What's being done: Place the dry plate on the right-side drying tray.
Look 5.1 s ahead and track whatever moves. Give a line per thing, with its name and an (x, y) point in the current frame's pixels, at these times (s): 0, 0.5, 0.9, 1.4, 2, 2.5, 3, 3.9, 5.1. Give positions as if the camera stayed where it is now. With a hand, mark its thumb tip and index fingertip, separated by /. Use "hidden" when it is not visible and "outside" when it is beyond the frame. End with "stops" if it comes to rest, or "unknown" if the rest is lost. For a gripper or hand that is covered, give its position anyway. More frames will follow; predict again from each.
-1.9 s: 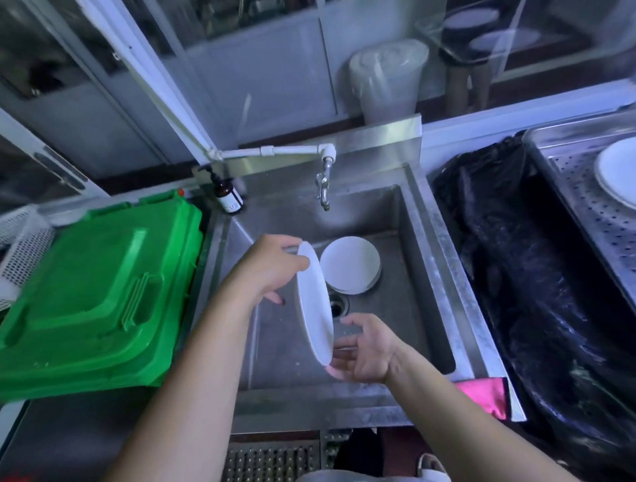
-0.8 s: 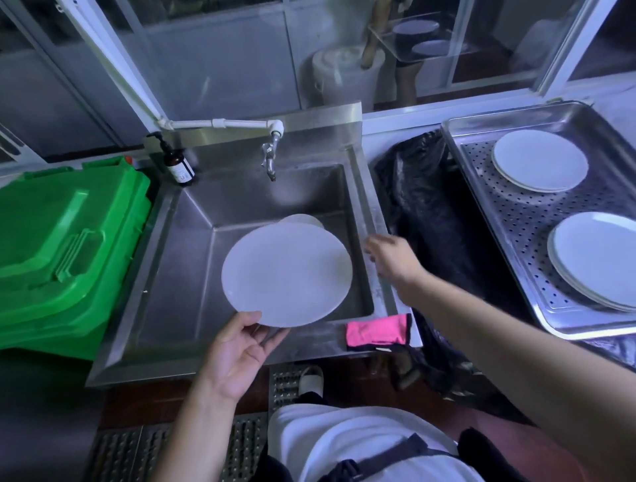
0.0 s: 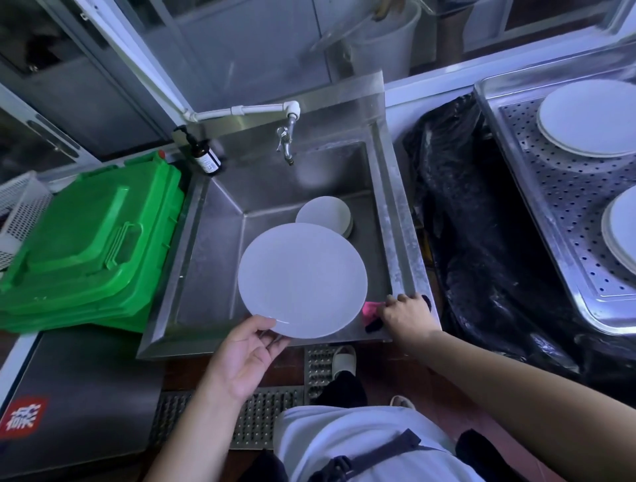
large white plate: (302, 280) (335, 277) (325, 274) (293, 238) (223, 210) (221, 215) (194, 201) (158, 207) (120, 187)
pink cloth with black trim: (378, 313) (417, 289) (406, 289) (336, 182) (201, 219) (208, 276) (216, 184) (156, 230) (127, 243)
left hand: (276, 324)/(276, 301) (298, 320)/(294, 272) (281, 314)/(283, 263) (260, 274)/(273, 212) (201, 254)/(217, 210) (196, 247)/(215, 212) (173, 235)/(188, 204) (129, 242)/(161, 210) (114, 243)/(111, 187)
right hand: (388, 314)/(385, 308) (409, 295)/(406, 284) (403, 294)/(398, 280) (330, 194)/(333, 185) (214, 239)/(209, 223) (221, 284)/(212, 271) (232, 186)/(208, 167) (181, 220)/(155, 222) (142, 259)/(144, 245)

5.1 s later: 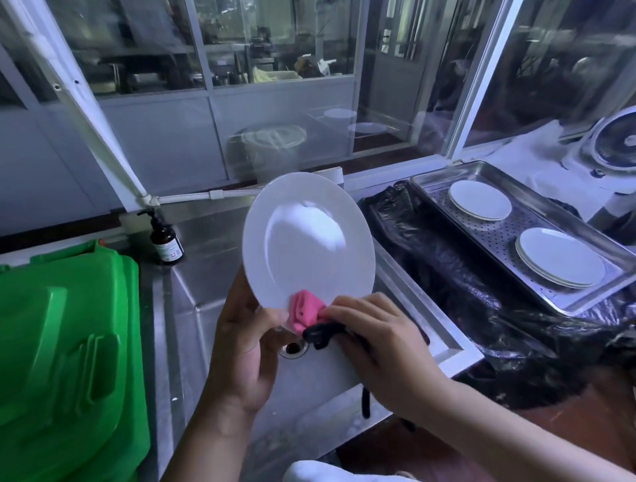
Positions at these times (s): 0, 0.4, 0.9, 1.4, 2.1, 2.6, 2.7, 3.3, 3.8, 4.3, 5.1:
large white plate: (308, 250) (315, 274) (342, 297) (385, 281) (432, 245) (475, 237) (472, 232) (485, 224) (479, 224) (491, 213) (500, 195)
pink cloth with black trim: (311, 316) (392, 286) (364, 326) (403, 301) (479, 248) (453, 264) (456, 255) (466, 141) (475, 253) (492, 243) (492, 252)
left hand: (295, 319)/(286, 253) (292, 317)/(286, 259) (322, 324)/(320, 286) (368, 291)/(370, 282) (422, 237)/(384, 226) (495, 259)/(427, 209) (477, 260)/(440, 204) (489, 245)/(469, 195) (456, 210)/(453, 217) (499, 230)/(455, 197) (523, 237)/(465, 190)
right hand: (335, 329)/(317, 317) (396, 286)/(386, 276) (385, 354)/(357, 319) (421, 311)/(402, 307) (473, 252)/(442, 251) (449, 255)/(435, 252) (453, 244)/(443, 236) (470, 182)/(466, 154) (496, 253)/(484, 267) (493, 240)/(503, 227) (507, 256)/(512, 255)

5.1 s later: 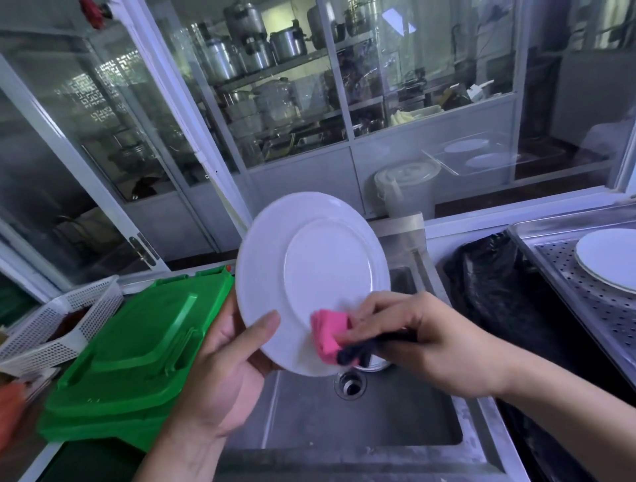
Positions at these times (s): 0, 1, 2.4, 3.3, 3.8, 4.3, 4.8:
large white plate: (312, 283) (340, 260) (363, 309) (378, 350) (379, 357) (354, 341) (380, 372)
pink cloth with black trim: (336, 337) (389, 240) (401, 325) (453, 364) (467, 321) (352, 425) (356, 303)
left hand: (292, 327)/(281, 275) (321, 301)/(303, 247) (353, 311)/(350, 291) (341, 367)/(331, 319) (339, 400)/(341, 339) (318, 394)/(317, 329) (342, 417)/(342, 344)
right hand: (380, 347)/(347, 345) (420, 275)/(396, 240) (415, 372)/(400, 330) (430, 367)/(422, 350) (465, 324)/(449, 300) (387, 431)/(347, 424) (370, 336)/(344, 311)

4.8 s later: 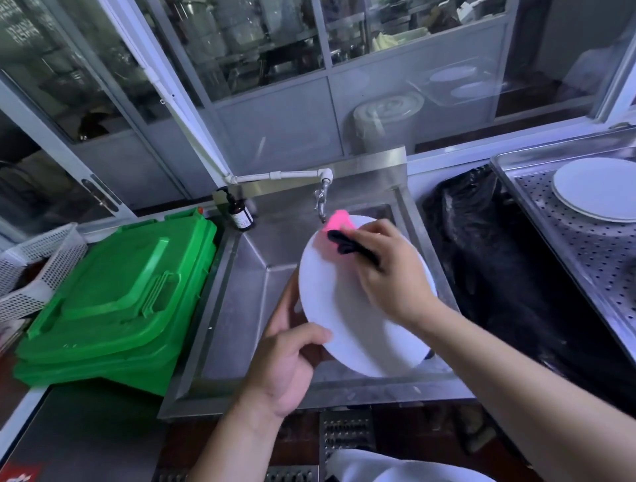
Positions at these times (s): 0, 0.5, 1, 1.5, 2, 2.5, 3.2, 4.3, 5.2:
large white plate: (366, 296) (329, 314) (313, 348) (356, 334) (550, 395) outside outside outside outside
pink cloth with black trim: (341, 231) (298, 373) (416, 377) (421, 384) stops
left hand: (328, 340)/(326, 271) (286, 335)/(295, 305) (275, 355)/(286, 347) (300, 336)/(312, 313) (486, 368)/(488, 350) (628, 359)/outside outside outside outside
right hand: (355, 263)/(328, 239) (320, 373)/(292, 364) (403, 399)/(396, 369) (425, 329)/(425, 322) outside outside outside outside outside/(549, 477)

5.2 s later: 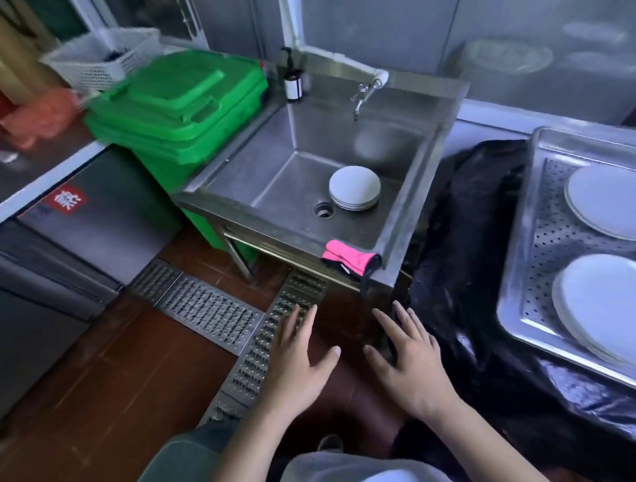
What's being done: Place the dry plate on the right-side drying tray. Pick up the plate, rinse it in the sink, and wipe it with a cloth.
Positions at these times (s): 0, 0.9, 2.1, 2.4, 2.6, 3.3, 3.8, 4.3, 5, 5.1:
small white plate: (355, 185) (355, 185) (356, 171) (355, 155) (351, 153) (351, 124) (304, 166) (279, 151) (278, 86) (282, 71)
pink cloth with black trim: (351, 258) (351, 258) (351, 258) (351, 258) (351, 258) (351, 258) (351, 258) (346, 253) (342, 138) (345, 118)
left hand: (336, 343)/(312, 298) (307, 192)/(302, 171) (341, 161)/(345, 161) (333, 160)/(330, 151) (331, 159)/(325, 147) (316, 135)/(336, 101) (280, 173)/(289, 166) (248, 157)/(263, 139) (245, 99)/(261, 69) (248, 87)/(263, 54)
right hand: (366, 343)/(375, 303) (342, 179)/(354, 172) (378, 169)/(370, 175) (377, 158)/(374, 157) (368, 154)/(376, 154) (391, 134)/(379, 139) (332, 232)/(351, 218) (342, 266)/(344, 252) (343, 134)/(341, 127) (342, 114)/(342, 106)

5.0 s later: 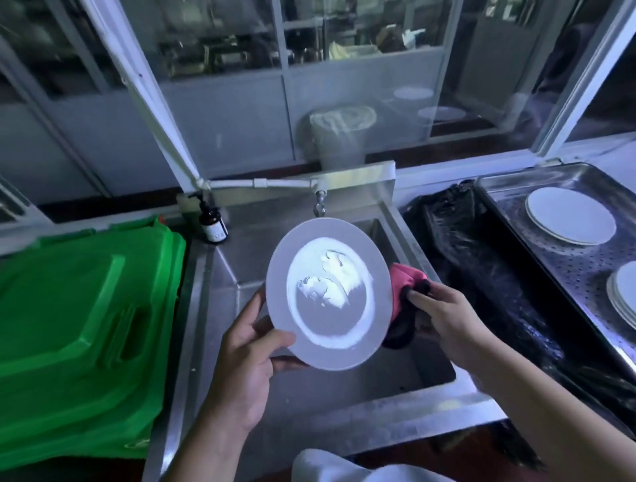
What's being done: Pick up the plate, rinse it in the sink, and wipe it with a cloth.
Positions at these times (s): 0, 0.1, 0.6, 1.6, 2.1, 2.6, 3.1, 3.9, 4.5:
small white plate: (329, 293) (340, 279) (412, 254) (474, 221) (378, 250) (340, 194) (249, 172) (275, 227) (254, 182)
pink cloth with black trim: (405, 298) (410, 279) (486, 230) (425, 299) (475, 334) (294, 72) (273, 288) (235, 178) (298, 262)
left hand: (295, 338)/(289, 282) (305, 326)/(297, 268) (392, 313)/(368, 234) (445, 292)/(416, 219) (357, 340)/(318, 266) (291, 301)/(280, 215) (227, 265)/(199, 194) (234, 294)/(203, 209) (235, 253)/(202, 186)
right hand: (407, 294)/(398, 287) (406, 278)/(397, 267) (480, 212)/(476, 198) (458, 330)/(434, 310) (485, 328)/(486, 340) (357, 135)/(298, 62) (282, 275)/(252, 284) (273, 214)/(225, 179) (305, 298)/(289, 244)

